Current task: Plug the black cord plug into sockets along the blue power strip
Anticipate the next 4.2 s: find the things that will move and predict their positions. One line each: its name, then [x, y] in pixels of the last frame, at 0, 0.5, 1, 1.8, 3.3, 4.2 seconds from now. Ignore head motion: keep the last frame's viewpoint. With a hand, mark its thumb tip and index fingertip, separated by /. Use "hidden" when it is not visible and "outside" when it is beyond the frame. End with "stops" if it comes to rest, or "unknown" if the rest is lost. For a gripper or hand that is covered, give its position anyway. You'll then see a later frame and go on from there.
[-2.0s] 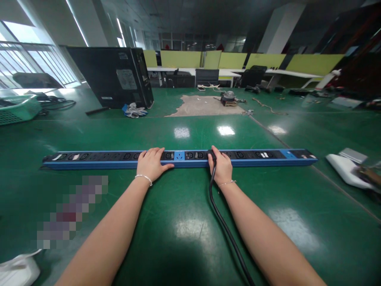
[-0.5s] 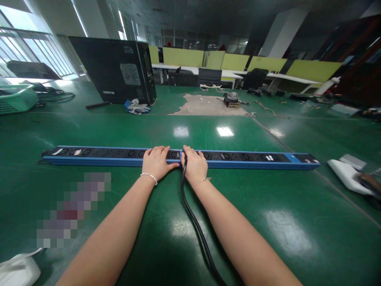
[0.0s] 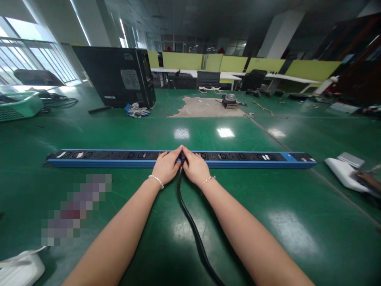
black power cord plug: [182, 156] [182, 155] [181, 156] [145, 151] [148, 156] [177, 152]
left hand: [179, 161]/[182, 148] [182, 157]/[185, 151] [187, 158]/[184, 151] [150, 153]/[148, 146] [153, 157]/[152, 150] [182, 154]/[179, 148]
right hand: [184, 161]/[181, 148] [200, 168]/[198, 154] stops

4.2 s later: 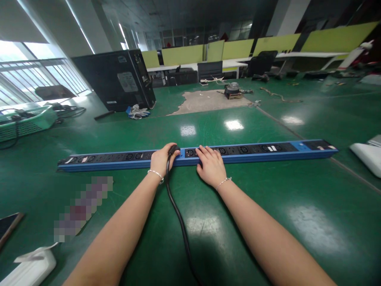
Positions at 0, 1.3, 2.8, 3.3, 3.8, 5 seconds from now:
black power cord plug: [173, 150] [178, 154] [219, 147] [213, 148] [214, 153] [217, 140]
left hand: [178, 152]/[176, 146] [178, 160]/[178, 146] [184, 162]/[178, 149] stops

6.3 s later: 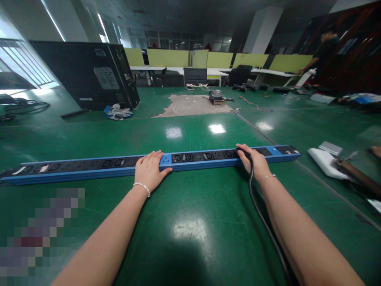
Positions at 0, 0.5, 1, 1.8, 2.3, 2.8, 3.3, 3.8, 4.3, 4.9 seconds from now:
black power cord plug: [244, 153] [243, 153] [273, 144] [271, 148] [270, 150] [295, 146] [280, 150] [279, 150] [279, 151] [273, 149]
right hand: [239, 153]/[236, 147] [239, 153]/[238, 145] [275, 144]/[271, 140] [270, 147]/[267, 146] [267, 150]/[265, 147] [298, 148]/[291, 142] [279, 148]/[279, 150] [277, 150]/[278, 150] [278, 151]/[279, 149] [275, 147]/[274, 144]

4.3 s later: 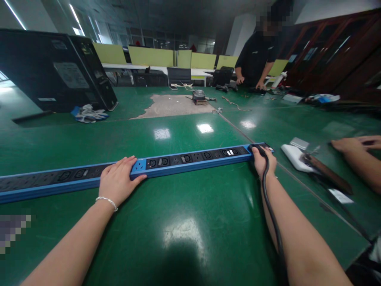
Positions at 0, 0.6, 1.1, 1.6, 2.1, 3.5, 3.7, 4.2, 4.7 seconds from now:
black power cord plug: [255, 149] [249, 147] [245, 148] [248, 149] [247, 149] [220, 153] [219, 153] [232, 146] [180, 154]
right hand: [254, 149]/[255, 147] [250, 146]/[250, 142] [245, 147]/[245, 143] [246, 150]/[246, 144] [249, 146]/[247, 145] [218, 154]/[216, 147] [218, 154]/[217, 147] [234, 145]/[228, 145] [178, 152]/[176, 150]

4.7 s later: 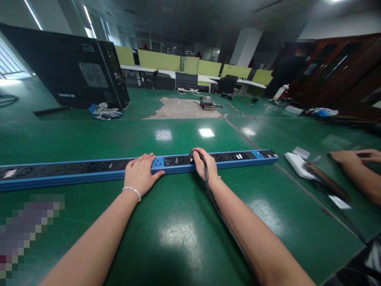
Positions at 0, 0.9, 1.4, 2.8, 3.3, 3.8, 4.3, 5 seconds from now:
black power cord plug: [196, 154] [193, 157] [192, 160] [195, 161] [195, 160] [189, 130] [152, 156] [157, 164]
left hand: [162, 170]/[157, 156] [162, 170]/[157, 157] [165, 170]/[160, 153] [193, 161]/[196, 154] [193, 161]/[196, 155] [192, 133]/[193, 121] [156, 158]/[159, 150] [160, 164]/[162, 157]
right hand: [195, 153]/[191, 151] [190, 155]/[189, 151] [191, 167]/[191, 152] [199, 167]/[196, 154] stops

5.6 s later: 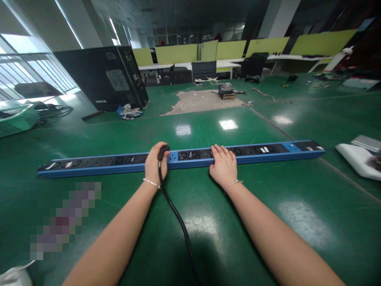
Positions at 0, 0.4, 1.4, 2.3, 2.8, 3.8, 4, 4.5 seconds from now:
black power cord plug: [163, 151] [132, 153] [137, 159] [156, 153] [171, 155] [171, 159] [170, 160] [195, 148]
left hand: [170, 150]/[168, 144] [137, 153]/[137, 146] [143, 159]/[143, 152] [158, 155]/[159, 147] [173, 156]/[175, 149] [166, 162]/[170, 150] [168, 162]/[170, 151] [176, 164]/[170, 151]
right hand: [215, 162]/[212, 146] [215, 161]/[212, 146] [215, 161]/[213, 146] [215, 162]/[212, 146] [214, 162]/[212, 146] [169, 161]/[167, 148] [170, 158]/[168, 150] [192, 147]/[190, 142]

